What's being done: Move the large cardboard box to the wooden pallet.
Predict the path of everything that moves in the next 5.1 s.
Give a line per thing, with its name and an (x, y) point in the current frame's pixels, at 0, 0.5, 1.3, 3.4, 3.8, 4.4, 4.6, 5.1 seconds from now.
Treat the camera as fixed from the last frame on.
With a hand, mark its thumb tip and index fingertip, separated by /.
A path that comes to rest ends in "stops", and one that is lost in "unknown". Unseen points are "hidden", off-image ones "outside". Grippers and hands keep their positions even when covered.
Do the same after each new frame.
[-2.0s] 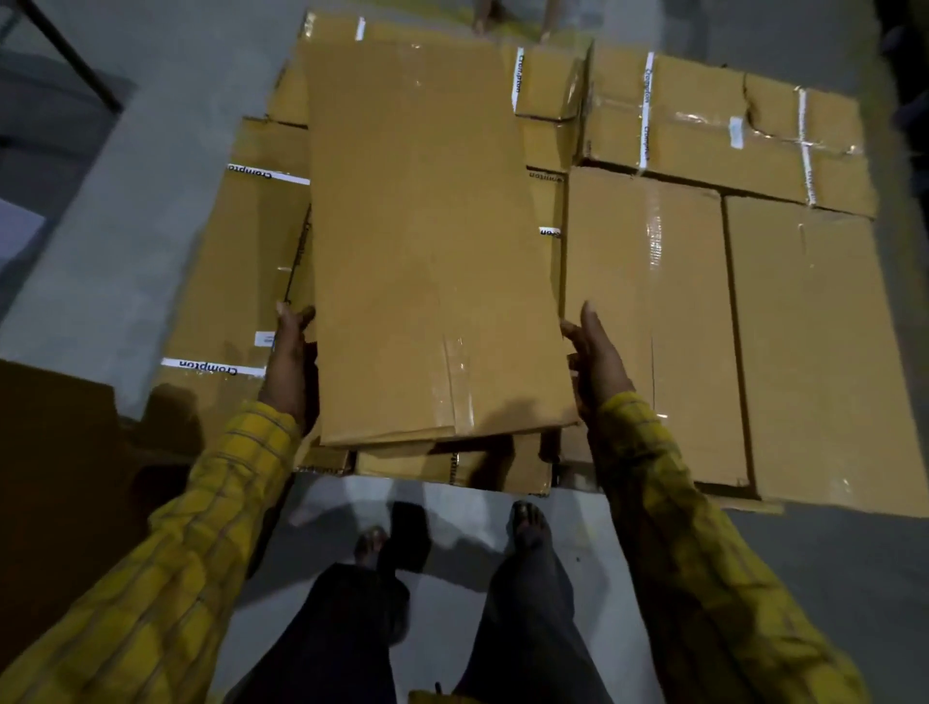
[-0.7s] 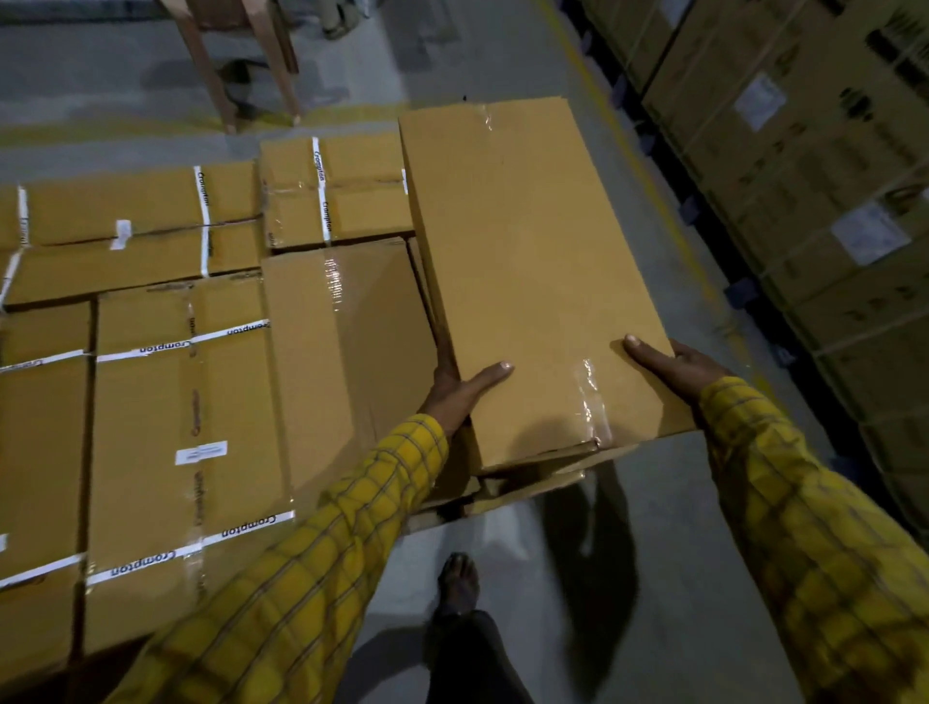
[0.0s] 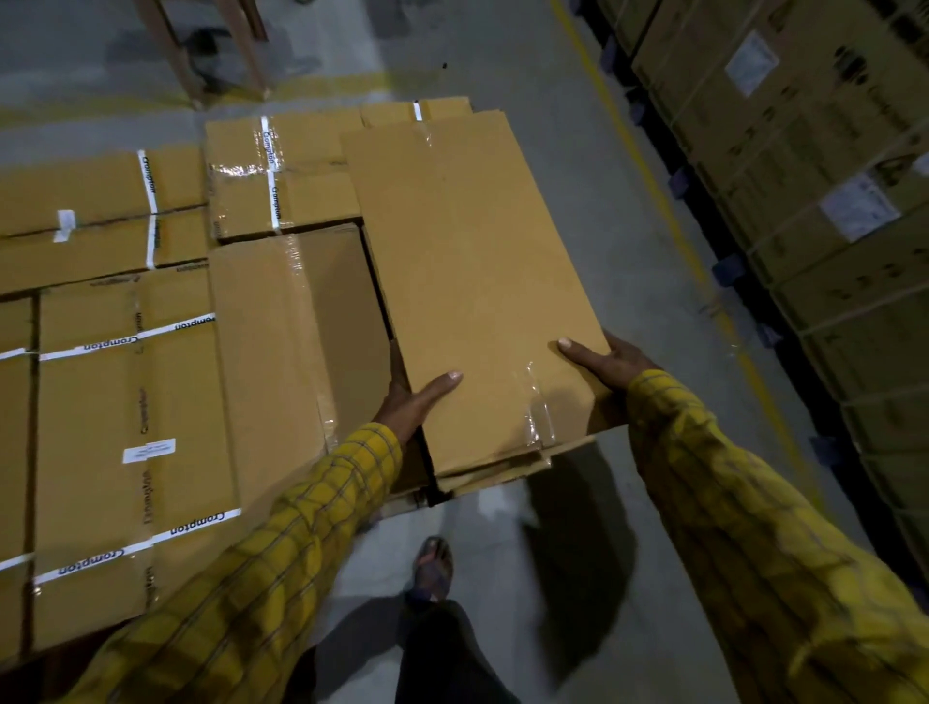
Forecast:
strapped Crompton cardboard box: hidden hidden hidden hidden hidden (60, 293) (151, 311) (247, 325)
left hand: (461, 377)/(421, 353) (457, 376)/(400, 341) outside unknown
right hand: (559, 341)/(572, 336) (554, 344)/(589, 321) outside unknown

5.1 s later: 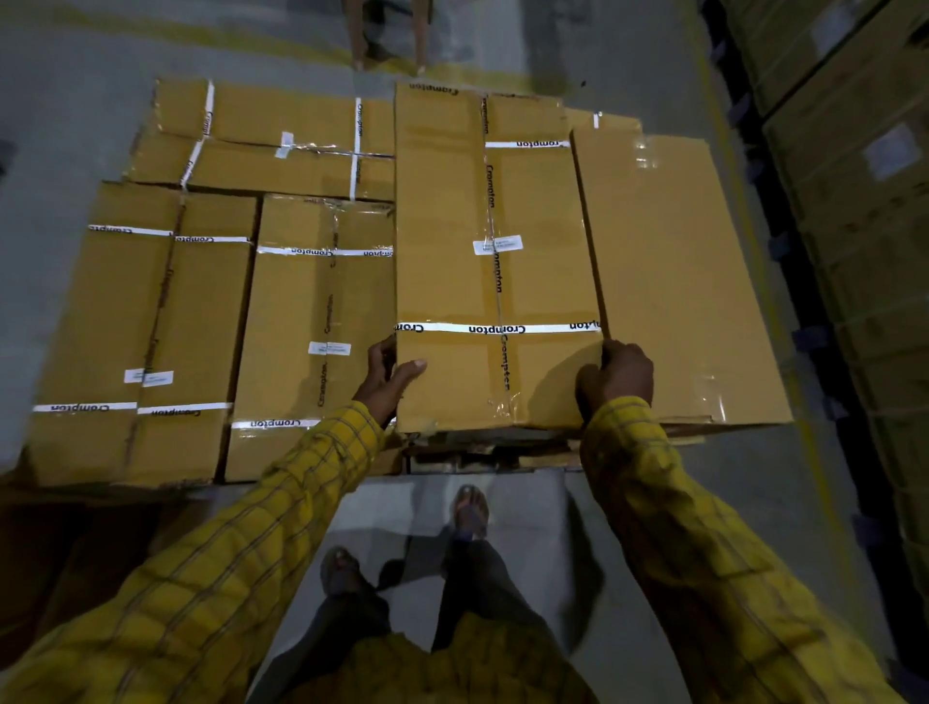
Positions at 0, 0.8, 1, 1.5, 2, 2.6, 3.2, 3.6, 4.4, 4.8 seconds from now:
plain taped cardboard box: outside outside outside outside outside outside outside (170, 280) (343, 292) (357, 285)
left hand: (427, 361)/(399, 342) (438, 357)/(402, 334) (405, 360)/(370, 326) outside outside outside outside (52, 360)/outside (222, 324)/(162, 257) (235, 320)/(173, 250)
right hand: (587, 369)/(596, 358) (561, 368)/(609, 339) (514, 352)/(552, 314) (2, 428)/(2, 346) outside outside outside (128, 323)/(204, 239) (295, 321)/(371, 274) (297, 317)/(375, 278)

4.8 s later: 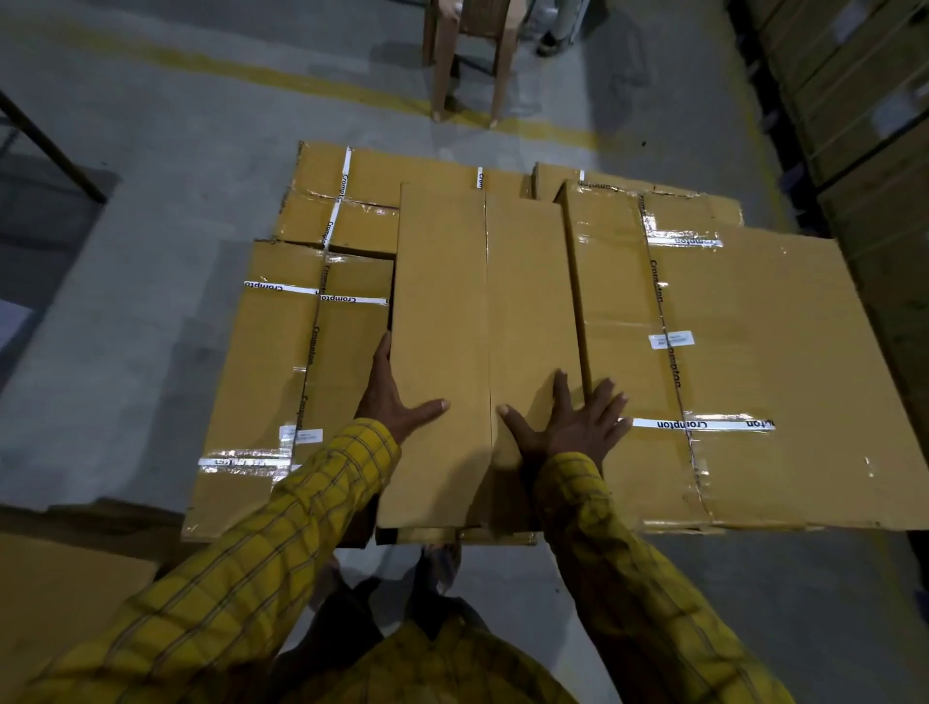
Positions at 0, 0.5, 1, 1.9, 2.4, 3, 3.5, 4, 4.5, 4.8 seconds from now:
plain taped cardboard box: (483, 348) (484, 340) (481, 329) (554, 341) stops
plain taped cardboard box: (58, 602) (58, 602) (58, 602) (58, 602) (0, 608) outside (163, 362) (279, 358) stops
left hand: (447, 407)/(387, 336) (455, 407)/(387, 337) (441, 435)/(373, 372) outside outside outside (44, 433)/outside (225, 404)/(181, 351) (241, 402)/(197, 348) (245, 402)/(200, 350)
right hand: (505, 408)/(568, 371) (513, 410)/(566, 376) (504, 412)/(554, 378) outside outside/(14, 531) outside (137, 408)/(245, 367) (279, 397)/(375, 369) (328, 443)/(370, 399) (327, 435)/(371, 397)

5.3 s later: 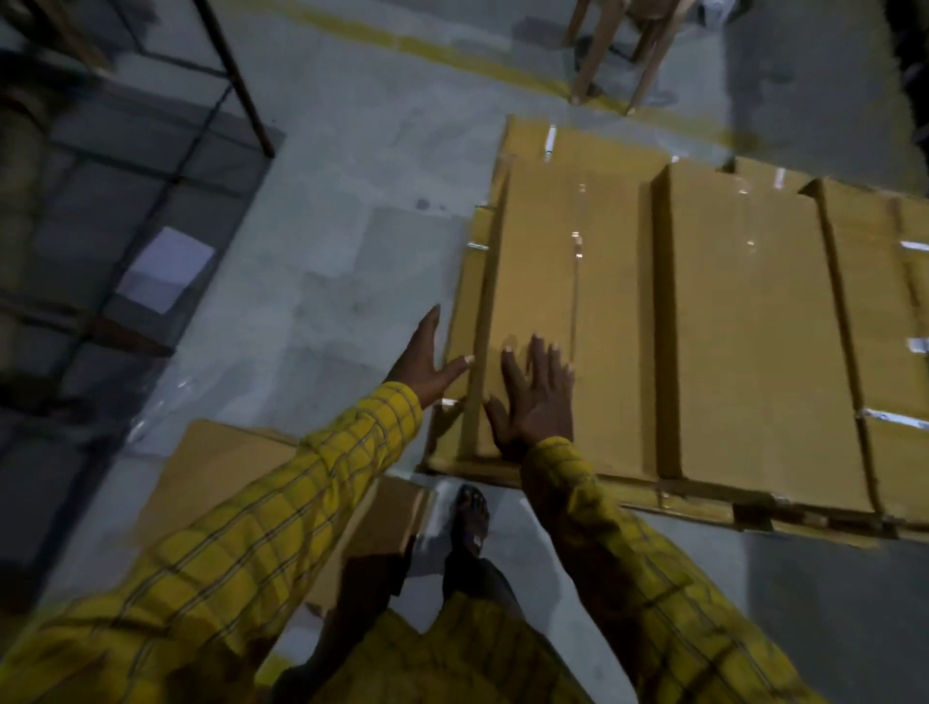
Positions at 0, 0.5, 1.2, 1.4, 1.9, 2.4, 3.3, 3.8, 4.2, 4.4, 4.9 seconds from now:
plain taped cardboard box: (254, 494) (254, 494) (257, 505) (246, 485) (213, 448) (172, 454) (140, 298) (268, 83) outside outside outside
left hand: (470, 359)/(436, 309) (231, 479)/(189, 482) (244, 525)/(203, 568) (231, 494)/(174, 511) (156, 433)/(116, 389) (130, 425)/(105, 352) (80, 223)/(148, 156) (259, 20)/outside outside outside outside
right hand: (489, 398)/(511, 352) (304, 448)/(312, 398) (293, 483)/(308, 447) (278, 457)/(302, 422) (273, 409)/(326, 377) (234, 433)/(318, 381) (242, 335)/(313, 332) (334, 126)/(386, 162) (390, 38)/(426, 82) outside/(464, 36) outside/(618, 22)

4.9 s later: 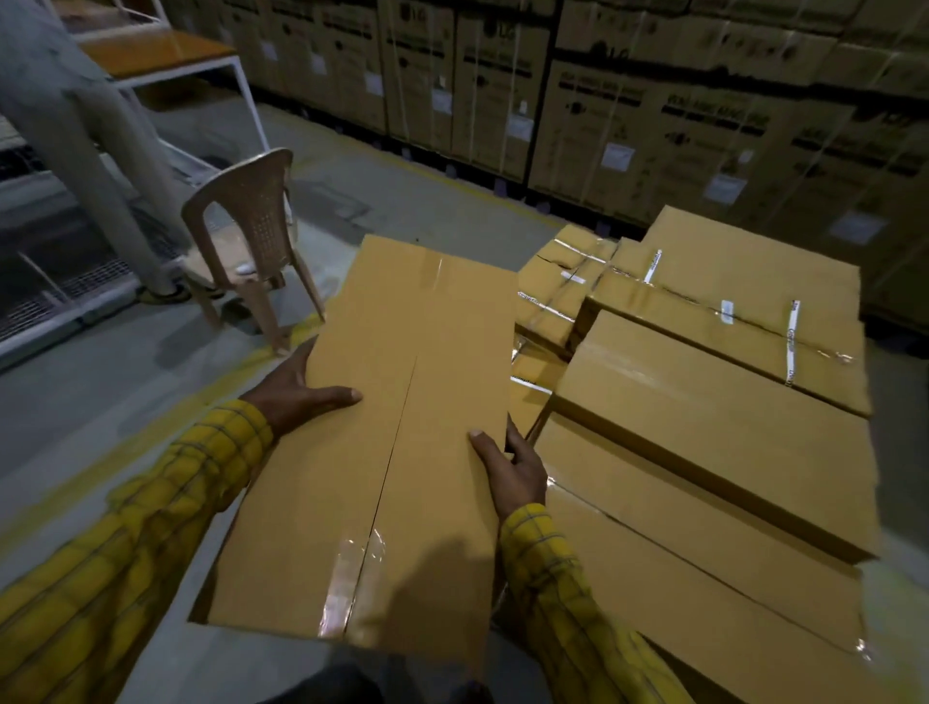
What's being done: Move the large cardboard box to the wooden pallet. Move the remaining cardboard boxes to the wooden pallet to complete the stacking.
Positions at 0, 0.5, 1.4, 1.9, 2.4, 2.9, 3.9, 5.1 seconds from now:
plain taped cardboard box: (399, 435) (454, 359) (471, 380) (469, 379) (469, 383) (486, 406) stops
left hand: (360, 393)/(340, 340) (432, 327)/(428, 297) (455, 359)/(446, 328) (455, 361)/(443, 335) (454, 363)/(440, 339) (544, 460)/(554, 422) outside outside
right hand: (472, 432)/(497, 410) (490, 376)/(522, 369) (490, 400)/(543, 410) (480, 405)/(524, 404) (473, 417)/(525, 409) (546, 476)/(595, 479) outside outside

